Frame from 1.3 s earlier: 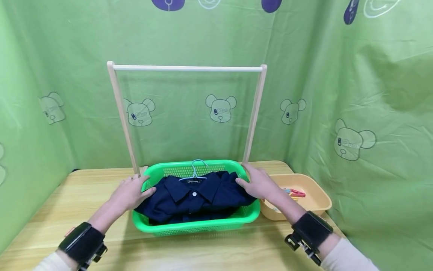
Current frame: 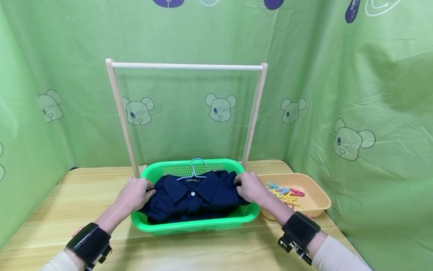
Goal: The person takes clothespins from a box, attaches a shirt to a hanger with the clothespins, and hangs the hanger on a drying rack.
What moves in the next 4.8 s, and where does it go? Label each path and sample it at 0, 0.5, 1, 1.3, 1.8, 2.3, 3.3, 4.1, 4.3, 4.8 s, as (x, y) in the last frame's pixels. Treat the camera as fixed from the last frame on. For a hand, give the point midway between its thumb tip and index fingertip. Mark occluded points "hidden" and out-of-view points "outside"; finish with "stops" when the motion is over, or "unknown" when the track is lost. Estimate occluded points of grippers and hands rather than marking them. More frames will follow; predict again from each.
navy collared shirt: (194, 197) (193, 197) (194, 195) (194, 194) (193, 192) (193, 190) (194, 185) stops
light blue wire hanger: (194, 173) (194, 173) (194, 170) (195, 166) (194, 161) (194, 155) (196, 144) stops
left hand: (167, 191) (167, 191) (166, 188) (167, 185) (165, 182) (163, 177) (162, 167) (160, 171) stops
right hand: (245, 183) (246, 183) (247, 182) (248, 179) (247, 177) (250, 175) (252, 165) stops

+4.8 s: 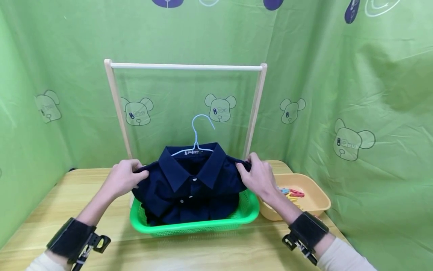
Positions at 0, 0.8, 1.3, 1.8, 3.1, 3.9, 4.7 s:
light blue wire hanger: (196, 144) (197, 143) (197, 143) (196, 143) (194, 140) (189, 137) (186, 133)
left hand: (157, 174) (157, 173) (155, 173) (153, 173) (149, 168) (144, 166) (144, 165)
right hand: (252, 163) (253, 162) (253, 162) (253, 162) (251, 162) (257, 167) (264, 168)

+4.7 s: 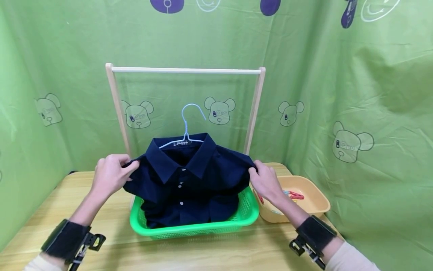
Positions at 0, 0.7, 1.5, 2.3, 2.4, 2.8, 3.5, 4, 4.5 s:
right hand: (263, 170) (263, 169) (273, 172) (270, 181) (270, 182) (271, 186) (269, 190) stops

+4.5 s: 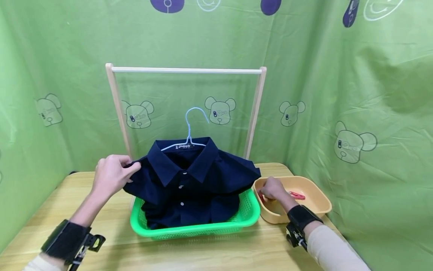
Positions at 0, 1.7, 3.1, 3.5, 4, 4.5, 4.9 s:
red clothespin: (263, 198) hidden hidden (266, 198) (266, 193) (267, 187) (266, 181)

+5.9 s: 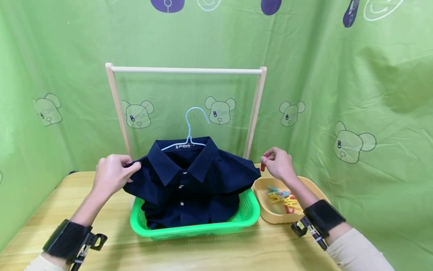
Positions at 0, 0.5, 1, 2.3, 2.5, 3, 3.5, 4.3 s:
red clothespin: (263, 165) (260, 158) (255, 152) (241, 147) (239, 149) (235, 149) (234, 151) (233, 153)
right hand: (273, 157) (271, 149) (266, 144) (253, 140) (250, 142) (247, 143) (246, 144) (245, 147)

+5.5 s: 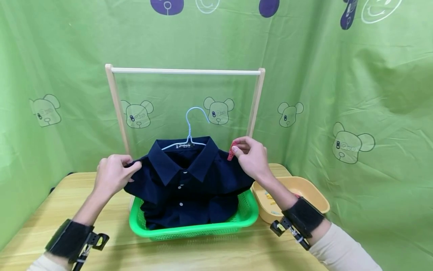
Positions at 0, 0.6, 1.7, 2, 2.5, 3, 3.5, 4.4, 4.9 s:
right hand: (242, 145) (245, 144) (246, 144) (246, 145) (247, 145) (247, 146) (247, 143) (265, 144) (274, 159)

